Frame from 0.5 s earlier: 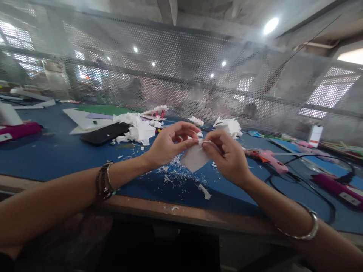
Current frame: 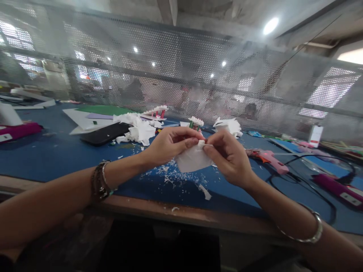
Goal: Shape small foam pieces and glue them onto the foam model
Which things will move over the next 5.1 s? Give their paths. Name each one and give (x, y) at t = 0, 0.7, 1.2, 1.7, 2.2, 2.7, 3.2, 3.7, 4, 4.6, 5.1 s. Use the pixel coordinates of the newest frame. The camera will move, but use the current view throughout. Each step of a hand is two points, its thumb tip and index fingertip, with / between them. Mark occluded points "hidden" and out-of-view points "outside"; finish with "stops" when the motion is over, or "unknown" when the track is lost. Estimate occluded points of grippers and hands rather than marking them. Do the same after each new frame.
small white foam piece: (193, 157) (194, 155) (198, 155) (198, 148) (194, 143) (193, 137) (193, 158) (194, 162) (193, 162) (195, 164) (196, 165)
left hand: (201, 143)/(204, 143) (199, 141)/(197, 141) (200, 148)/(205, 144) (196, 138)/(199, 136) (194, 134)/(198, 133) (189, 128)/(190, 129) (195, 144)/(193, 144) (195, 148)/(195, 148) (195, 149)/(196, 148) (195, 150)/(198, 149) (195, 151)/(197, 151)
right hand: (205, 148)/(209, 150) (203, 147)/(207, 148) (203, 147)/(205, 148) (199, 149)/(203, 139) (193, 152)/(191, 149) (201, 142)/(196, 153) (197, 151)/(191, 147) (199, 150)/(192, 148) (199, 150)/(194, 148) (199, 152)/(194, 150) (201, 150)/(197, 151)

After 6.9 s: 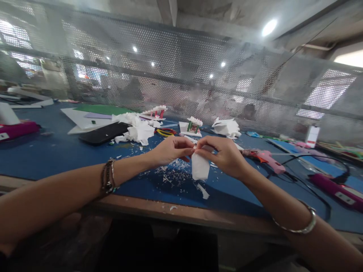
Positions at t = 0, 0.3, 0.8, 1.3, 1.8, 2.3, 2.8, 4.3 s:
small white foam piece: (200, 165) (203, 165) (196, 160) (192, 156) (193, 156) (194, 156) (198, 150) (197, 160)
left hand: (195, 151)/(196, 152) (194, 152)/(196, 152) (197, 150)/(199, 148) (195, 147)/(197, 148) (195, 148)/(197, 150) (196, 147)/(197, 148) (196, 143)/(201, 146) (196, 148)/(196, 151)
right hand: (197, 150)/(197, 152) (196, 149)/(199, 151) (199, 146)/(201, 148) (199, 148)/(202, 149) (200, 149)/(205, 151) (201, 148)/(202, 149) (206, 153)/(203, 155) (203, 153)/(195, 149)

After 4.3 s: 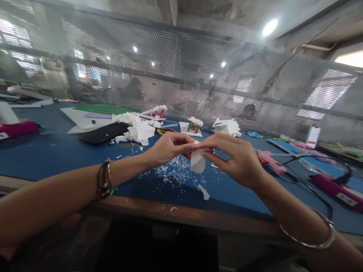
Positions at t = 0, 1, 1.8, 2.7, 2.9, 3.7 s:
small white foam piece: (197, 160) (200, 159) (197, 153) (199, 147) stops
left hand: (197, 149)/(197, 151) (203, 158)/(203, 152) (196, 146)/(206, 145) (197, 147)/(203, 144) (197, 147)/(202, 145) (196, 157)/(200, 155)
right hand: (204, 154)/(196, 150) (201, 149)/(207, 152) (205, 145)/(207, 148) (207, 150)/(203, 151) (206, 148)/(204, 151) (266, 161)/(280, 168)

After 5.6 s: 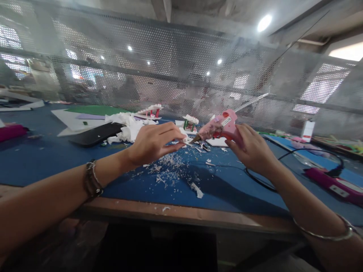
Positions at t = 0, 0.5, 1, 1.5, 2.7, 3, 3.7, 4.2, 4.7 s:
small white foam piece: (185, 137) (180, 134) (184, 140) (186, 146) (186, 174) (183, 176) (187, 159) stops
pink hot glue gun: (222, 127) (245, 133) (248, 140) (254, 152) stops
left hand: (182, 144)/(182, 141) (180, 135)/(181, 135) (185, 140)/(183, 140) (188, 144)/(187, 143) (188, 167)/(188, 170) (187, 168)/(188, 172) (192, 162)/(195, 160) (195, 153)/(189, 163) (196, 157)/(184, 169)
right hand: (226, 141)/(226, 129) (244, 141)/(248, 143) unknown

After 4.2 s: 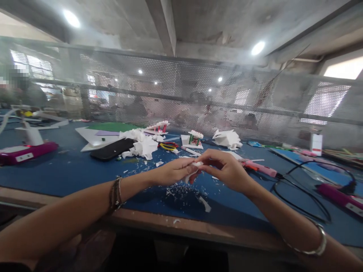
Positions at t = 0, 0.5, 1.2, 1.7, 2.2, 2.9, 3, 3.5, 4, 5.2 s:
small white foam piece: (194, 169) (194, 172) (188, 184) (192, 174) (192, 171) (196, 159) (197, 159) (196, 161) (194, 168) (197, 160)
left hand: (202, 167)/(196, 177) (203, 171)/(192, 182) (202, 186)/(194, 198) unknown
right hand: (199, 168)/(196, 165) (198, 179)/(192, 167) (199, 186)/(193, 183) (201, 169)/(197, 167) (199, 167)/(195, 165) (196, 160)/(195, 161) (197, 161)/(195, 162) (199, 167)/(194, 162) (197, 165)/(198, 166) (197, 161)/(197, 161)

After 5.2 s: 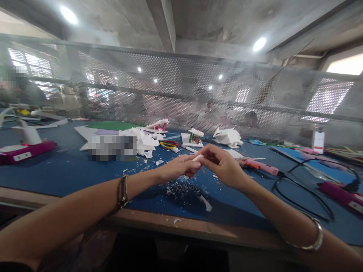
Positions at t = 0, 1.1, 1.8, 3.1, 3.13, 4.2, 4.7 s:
small white foam piece: (197, 159) (197, 161) (198, 161) (198, 162) (198, 162) (192, 161) (180, 148)
left hand: (204, 162)/(195, 168) (202, 158)/(192, 171) (202, 159)/(192, 172) (203, 159)/(195, 173) (203, 159)/(195, 173) (197, 156)/(197, 162) (186, 154)/(188, 154)
right hand: (197, 159)/(197, 160) (199, 162)/(199, 162) (199, 164)/(206, 172) (200, 156)/(209, 169) (200, 156)/(211, 170) (201, 159)/(199, 164) (201, 170)/(195, 170)

